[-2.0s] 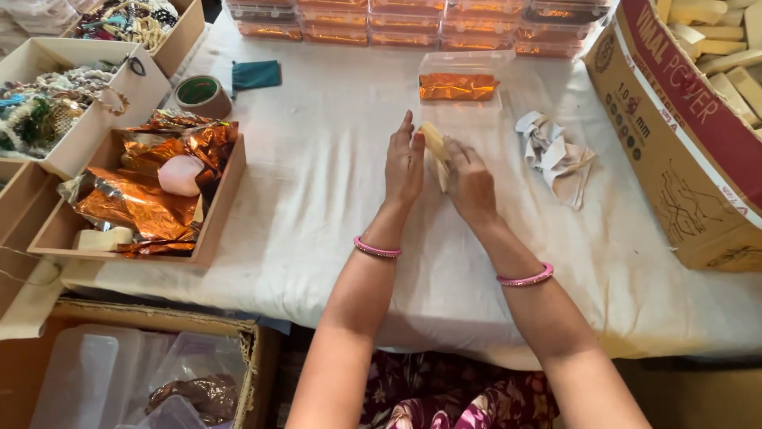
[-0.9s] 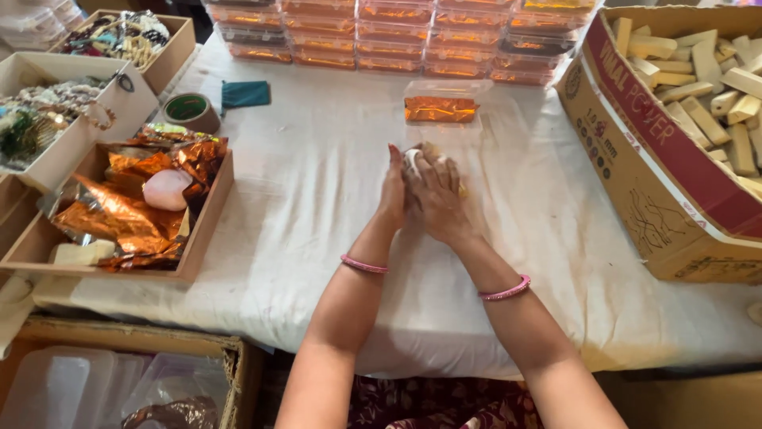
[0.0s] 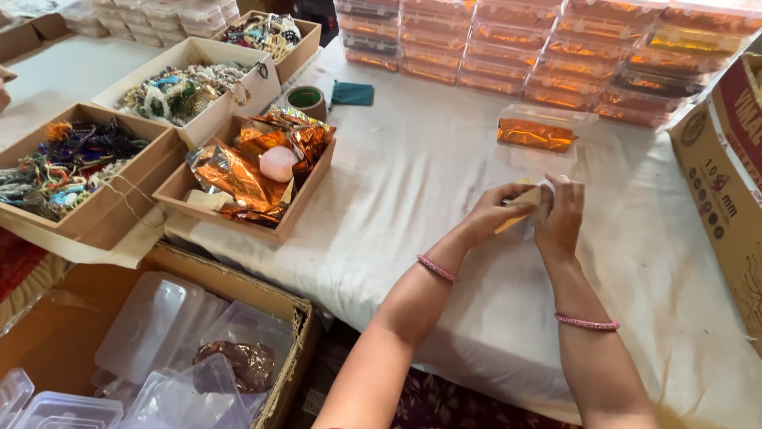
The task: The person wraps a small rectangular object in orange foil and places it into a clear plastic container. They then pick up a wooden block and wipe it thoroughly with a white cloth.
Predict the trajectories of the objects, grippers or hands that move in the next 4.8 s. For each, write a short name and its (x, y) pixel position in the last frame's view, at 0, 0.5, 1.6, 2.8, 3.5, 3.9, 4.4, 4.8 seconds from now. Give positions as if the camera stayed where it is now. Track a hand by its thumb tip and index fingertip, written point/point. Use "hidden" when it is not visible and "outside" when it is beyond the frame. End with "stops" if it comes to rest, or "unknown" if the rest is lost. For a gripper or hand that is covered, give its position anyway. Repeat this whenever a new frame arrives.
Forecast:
white cloth: (552, 186) (570, 178) (571, 176) (540, 215) (538, 189) (519, 179) (556, 170) (511, 191)
pale wooden block: (516, 210) (529, 203) (521, 209) (500, 204) (506, 204) (501, 224) (508, 225) (494, 222)
pale wooden block: (524, 184) (524, 184) (524, 184) (520, 185) (524, 206) (527, 212) (531, 220) (510, 168)
left hand: (533, 203)/(537, 189) (545, 196)/(550, 183) (535, 194)/(545, 194) (508, 172)/(514, 168) (524, 187)/(522, 169) (505, 173)/(514, 170) (520, 178)/(536, 178) (493, 167)/(502, 156)
right hand: (539, 189)/(543, 173) (553, 179)/(565, 162) (555, 181)/(556, 172) (532, 191)/(533, 185) (543, 182)/(538, 168) (515, 198)/(519, 173) (544, 186)/(554, 165) (503, 207)/(509, 176)

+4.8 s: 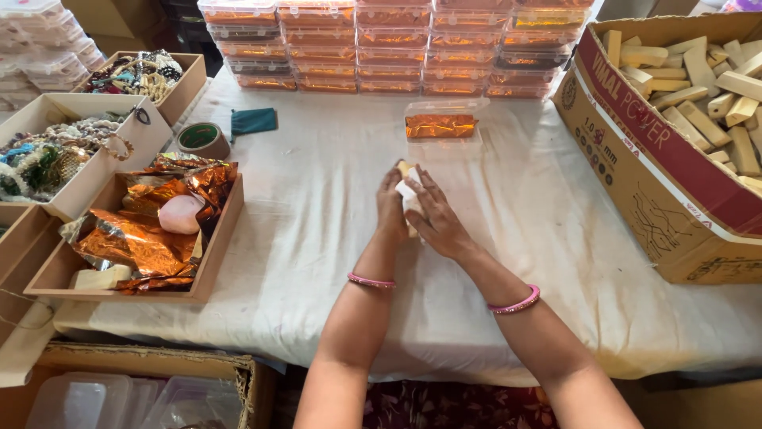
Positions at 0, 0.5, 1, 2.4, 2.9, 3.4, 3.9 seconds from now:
white cloth: (410, 193) (454, 170) (450, 173) (474, 172) (446, 178) (432, 190) (474, 179)
pale wooden block: (411, 222) (426, 235) (426, 243) (428, 240) (435, 220) (426, 215) (438, 211)
pale wooden block: (405, 170) (446, 219) (441, 218) (437, 259) stops
left hand: (394, 170)/(400, 157) (452, 196)/(453, 176) (443, 190)/(451, 178) (450, 216)/(441, 193) (423, 175)/(440, 166) (416, 173)/(435, 164) (446, 239)/(444, 191)
right hand: (411, 208)/(408, 177) (454, 174)/(471, 151) (450, 175)/(451, 154) (477, 175)/(477, 153) (445, 187)/(431, 174) (426, 194)/(424, 180) (476, 172)/(491, 150)

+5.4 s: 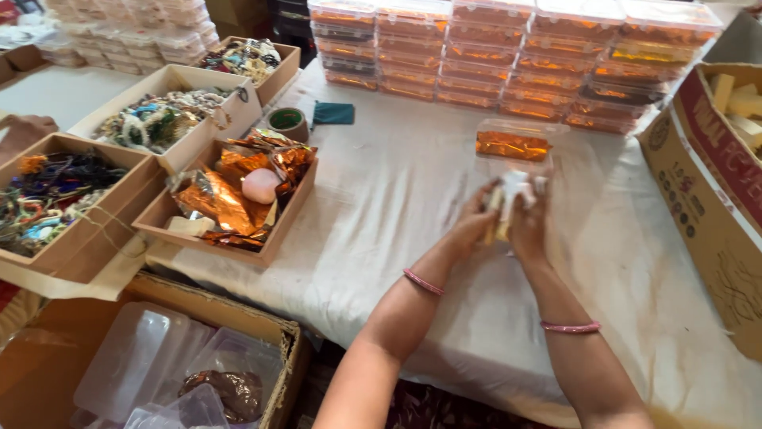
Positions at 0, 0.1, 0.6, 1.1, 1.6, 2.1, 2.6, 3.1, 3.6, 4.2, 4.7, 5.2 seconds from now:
white cloth: (517, 188) (495, 188) (543, 202) (556, 198) (542, 200) (535, 186) (488, 200) (524, 194) (514, 213) (516, 199) (497, 226) (484, 199)
pale wooden block: (492, 214) (476, 192) (490, 201) (507, 211) (454, 217) (454, 217) (470, 212) (486, 206) (490, 249) (484, 236) (473, 208) (481, 199)
pale wooden block: (504, 224) (486, 218) (510, 240) (510, 240) (509, 236) (508, 231) (510, 243) (513, 259) (513, 259) (513, 259) (513, 259) (513, 222)
left hand: (508, 208)/(504, 180) (492, 198)/(486, 172) (502, 204)/(495, 179) (523, 220)/(519, 191) (522, 231)/(522, 201) (505, 208)/(510, 198) (480, 193)/(482, 180) (483, 194)/(495, 182) (502, 212)/(517, 220) (484, 185)/(518, 188) (467, 188)/(478, 189) (478, 193)/(505, 192)
right hand: (520, 193)/(548, 170) (501, 201)/(522, 176) (540, 199)/(552, 196) (545, 196)/(553, 189) (546, 193)/(559, 185) (526, 200)/(540, 197) (482, 215)/(490, 199) (514, 206)/(524, 193) (492, 225)/(503, 205) (499, 210)/(507, 196) (486, 234)/(501, 208) (469, 222)/(479, 186)

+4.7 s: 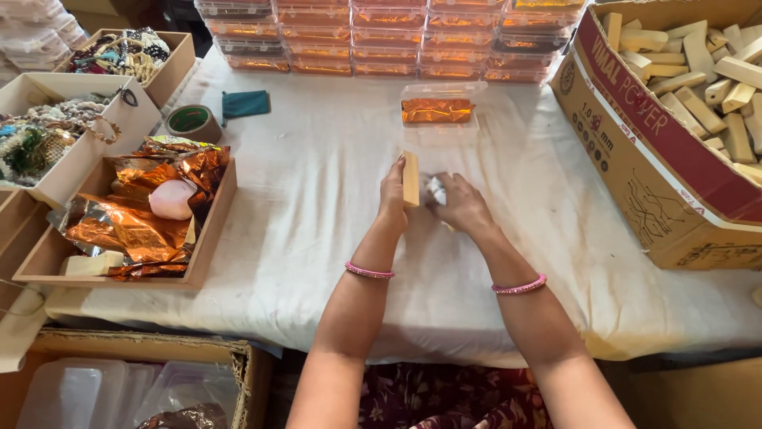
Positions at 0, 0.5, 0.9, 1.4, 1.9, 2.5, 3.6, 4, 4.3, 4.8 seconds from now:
white cloth: (437, 192) (419, 167) (403, 178) (458, 156) (405, 192) (463, 145) (405, 191) (428, 180) (426, 177) (422, 170)
pale wooden block: (411, 179) (416, 168) (421, 157) (440, 200) (380, 156) (450, 193) (401, 195) (401, 195) (406, 177) (411, 156)
pale wooden block: (449, 224) (444, 187) (440, 157) (446, 194) (395, 158) (454, 178) hidden hidden hidden hidden
left hand: (401, 159)/(413, 158) (413, 162)/(438, 157) (405, 185)/(415, 150) (440, 174)/(457, 171) (373, 151)/(390, 142) (450, 173)/(453, 154) (526, 390)/(551, 391) outside (482, 216)/(494, 186) (411, 174)/(411, 163)
right hand: (428, 202)/(437, 174) (408, 193)/(412, 155) (394, 210)/(395, 173) (457, 159)/(462, 149) (406, 210)/(391, 194) (476, 152)/(482, 131) (414, 201)/(409, 192) (436, 191)/(435, 172) (455, 182)/(449, 176) (419, 179)/(422, 173)

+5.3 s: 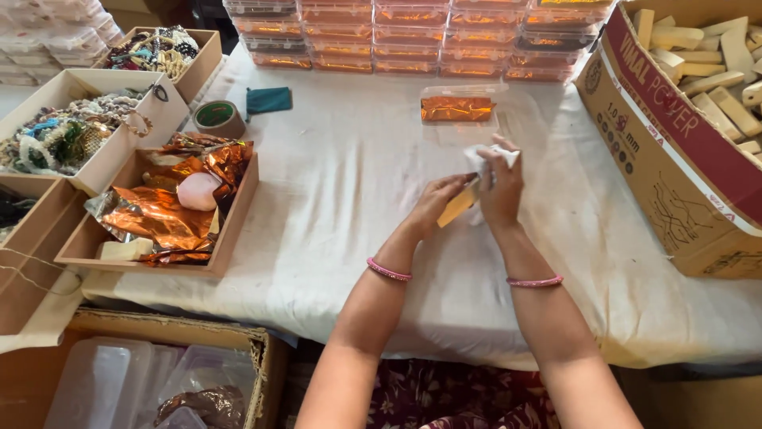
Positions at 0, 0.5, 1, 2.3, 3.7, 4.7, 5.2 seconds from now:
white cloth: (492, 161) (474, 181) (461, 160) (434, 165) (468, 163) (449, 174) (499, 166)
pale wooden block: (457, 206) (427, 181) (434, 183) (418, 159) (447, 193) (440, 179) (437, 171)
pale wooden block: hidden (458, 180) (450, 189) (426, 157) (457, 193) (461, 188) (462, 185)
left hand: (451, 171)/(468, 173) (429, 163)/(434, 165) (438, 169)/(440, 160) (424, 163)/(423, 150) (442, 167)/(457, 153) (432, 163)/(443, 148) (453, 183)/(441, 161)
right hand: (487, 162)/(483, 151) (454, 172)/(462, 160) (454, 173)/(452, 165) (430, 182)/(426, 164) (459, 168)/(474, 134) (442, 192)/(448, 171) (485, 161)/(500, 152)

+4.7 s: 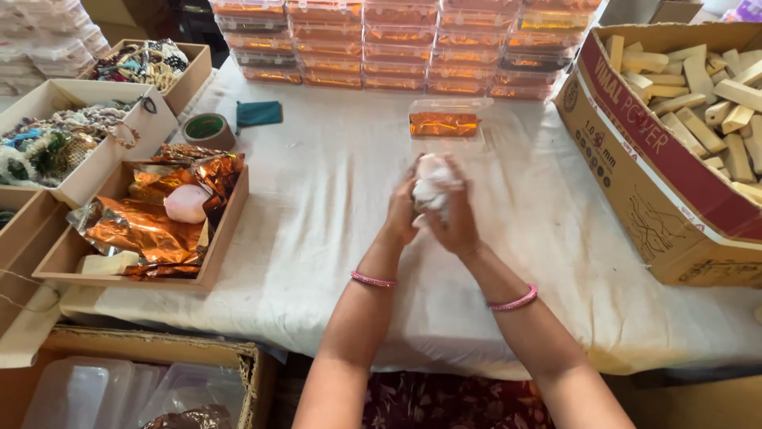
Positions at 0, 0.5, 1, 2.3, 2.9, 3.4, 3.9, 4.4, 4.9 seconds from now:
white cloth: (433, 185) (482, 176) (431, 171) (441, 161) (422, 175) (468, 170) (424, 165) (477, 190) (461, 182)
pale wooden block: (425, 189) (421, 182) (389, 204) (389, 204) (389, 204) (389, 204) (402, 192) (414, 181) (407, 191)
pale wooden block: (446, 197) (448, 195) (416, 150) (427, 206) (434, 206) (441, 205) (454, 205) (454, 205) (434, 167)
left hand: (417, 174)/(427, 159) (438, 193)/(426, 172) (408, 162)/(409, 144) (422, 168)/(444, 179) (388, 164)/(418, 152) (445, 185)/(446, 171) (412, 172)/(415, 155) (406, 168)/(419, 161) (396, 170)/(406, 168)
right hand: (427, 202)/(433, 182) (469, 172)/(482, 163) (415, 183)/(422, 162) (434, 178)/(433, 164) (425, 186)/(418, 167) (454, 162)/(456, 163) (406, 207)/(407, 174) (464, 186)/(473, 161) (437, 188)/(445, 173)

